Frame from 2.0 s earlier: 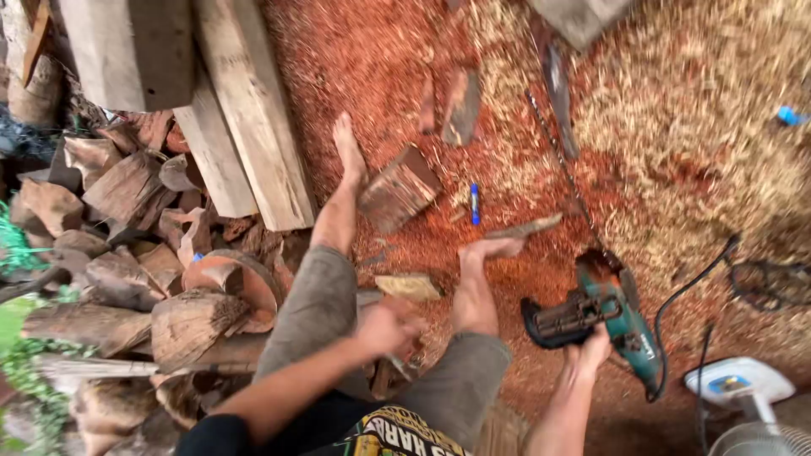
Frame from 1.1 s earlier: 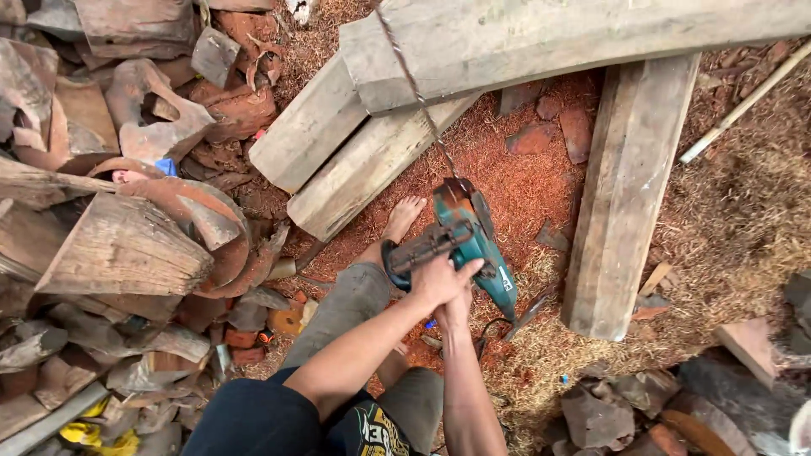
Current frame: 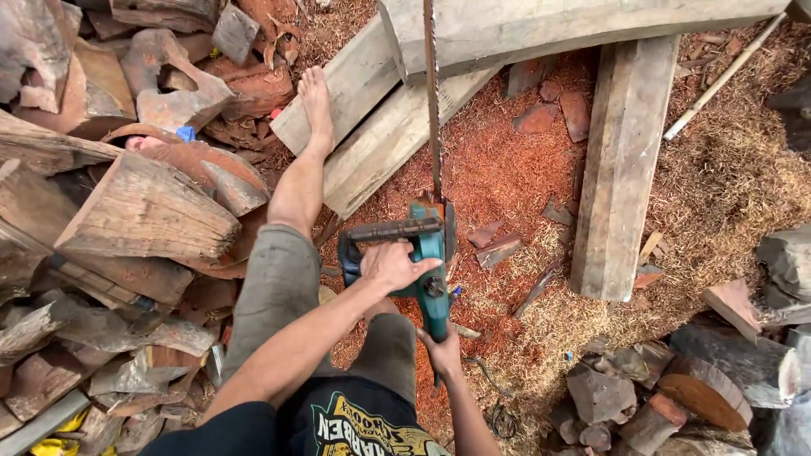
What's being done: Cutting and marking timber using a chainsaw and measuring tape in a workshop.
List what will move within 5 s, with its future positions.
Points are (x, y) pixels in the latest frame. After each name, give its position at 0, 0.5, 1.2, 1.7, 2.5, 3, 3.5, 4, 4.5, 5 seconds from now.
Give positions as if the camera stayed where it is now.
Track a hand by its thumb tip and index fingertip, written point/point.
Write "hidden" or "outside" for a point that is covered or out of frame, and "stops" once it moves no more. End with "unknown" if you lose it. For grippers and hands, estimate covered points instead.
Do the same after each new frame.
teal electric chainsaw: (428, 251) (389, 163) (388, 144) stops
left hand: (440, 265)/(412, 259) (393, 149)/(369, 160) (386, 128)/(364, 140) (385, 123)/(363, 135) (387, 124)/(364, 137) (388, 126)/(366, 138) stops
right hand: (418, 329)/(429, 321) (385, 234)/(400, 232) (386, 214)/(397, 213) stops

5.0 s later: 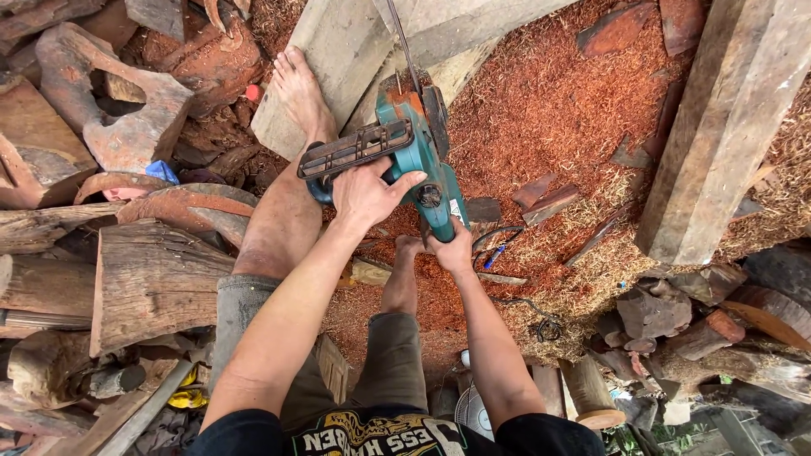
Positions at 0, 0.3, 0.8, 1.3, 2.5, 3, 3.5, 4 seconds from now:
left hand: (424, 180)/(393, 175) (422, 178)/(392, 174) (424, 180)/(394, 177) (426, 179)/(395, 176) (420, 180)/(389, 178) (424, 170)/(403, 182) (422, 163)/(402, 178) (425, 163)/(395, 179)

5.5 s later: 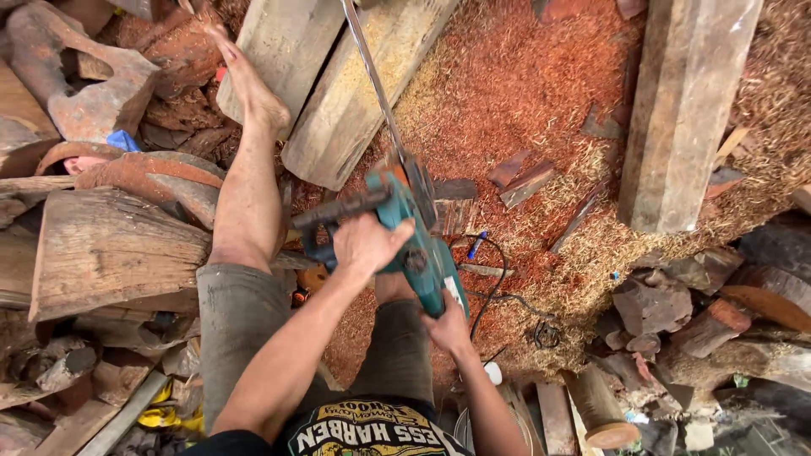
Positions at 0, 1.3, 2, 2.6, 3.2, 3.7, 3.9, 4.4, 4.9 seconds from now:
teal electric chainsaw: (405, 225) (449, 262) (430, 230) (430, 229) (433, 229) (426, 211) (428, 212) (427, 212) (425, 203)
left hand: (410, 225)/(379, 237) (459, 256)/(415, 248) (438, 218)/(402, 232) (438, 218)/(399, 221) (442, 218)/(402, 215) (436, 198)/(400, 203) (437, 199)/(402, 201) (437, 199)/(401, 199) (434, 189)/(395, 189)
right hand: (420, 313)/(441, 288) (457, 346)/(477, 328) (441, 321)/(460, 309) (440, 316)/(460, 311) (441, 315)/(461, 302) (437, 300)/(455, 286) (436, 302)/(454, 288) (434, 299)/(455, 288) (432, 291)/(452, 280)

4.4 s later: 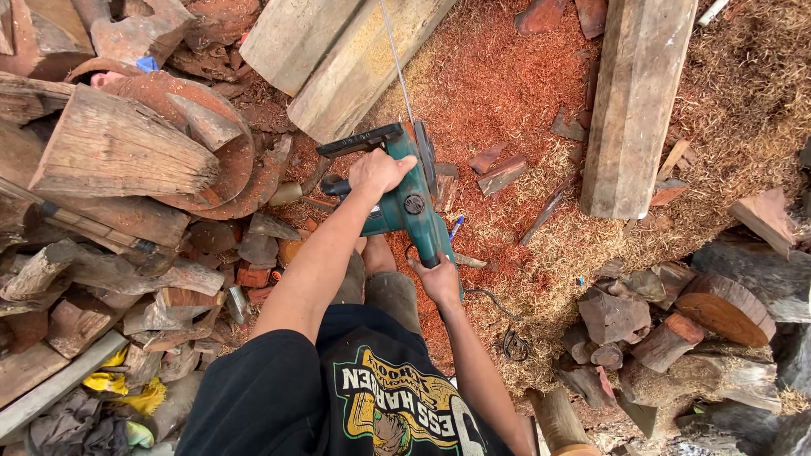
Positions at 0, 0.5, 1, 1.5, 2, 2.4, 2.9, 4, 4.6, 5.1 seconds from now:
teal electric chainsaw: (407, 179) (405, 168) (405, 161) (402, 148) (400, 139) (399, 140) (394, 115) (388, 95) (385, 84) (382, 76)
left hand: (414, 160)/(386, 167) (413, 148)/(381, 155) (411, 140)/(380, 144) (409, 127)/(378, 136) (407, 116)/(375, 125) (407, 118)/(376, 127) (403, 93)/(371, 102) (392, 73)/(364, 86) (388, 61)/(359, 73) (382, 53)/(355, 67)
right hand: (409, 261)/(429, 260) (407, 252)/(426, 250) (406, 246)/(433, 239) (405, 234)/(423, 231) (404, 227)/(420, 225) (404, 228)/(422, 224) (401, 209)/(418, 208) (398, 186)/(417, 182) (400, 168)/(414, 160) (397, 160)/(410, 157)

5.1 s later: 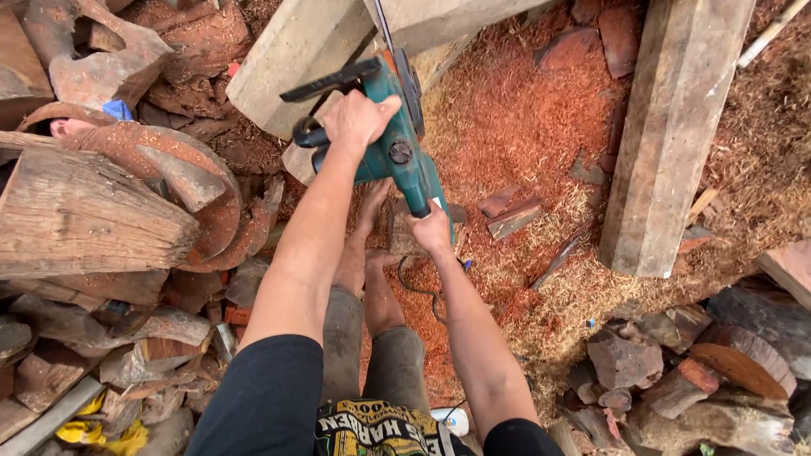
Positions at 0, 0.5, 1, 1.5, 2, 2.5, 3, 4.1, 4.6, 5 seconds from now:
teal electric chainsaw: (393, 125) (390, 126) (388, 126) (384, 118) (381, 115) (379, 110) (378, 108) (391, 115) (401, 137) (403, 140)
left hand: (395, 105)/(362, 114) (392, 102)/(361, 113) (388, 104)/(361, 117) (388, 91)/(358, 106) (382, 85)/(354, 97) (383, 82)/(354, 94) (381, 77)/(352, 91) (394, 89)/(365, 101) (405, 113)/(373, 123) (408, 118)/(377, 128)
right hand: (405, 218)/(419, 210) (402, 215)/(417, 209) (399, 213)/(416, 208) (397, 214)/(416, 210) (392, 214)/(416, 209) (382, 211)/(418, 210) (380, 212)/(413, 212) (397, 224)/(425, 216) (414, 229)/(429, 218) (416, 228)/(428, 220)

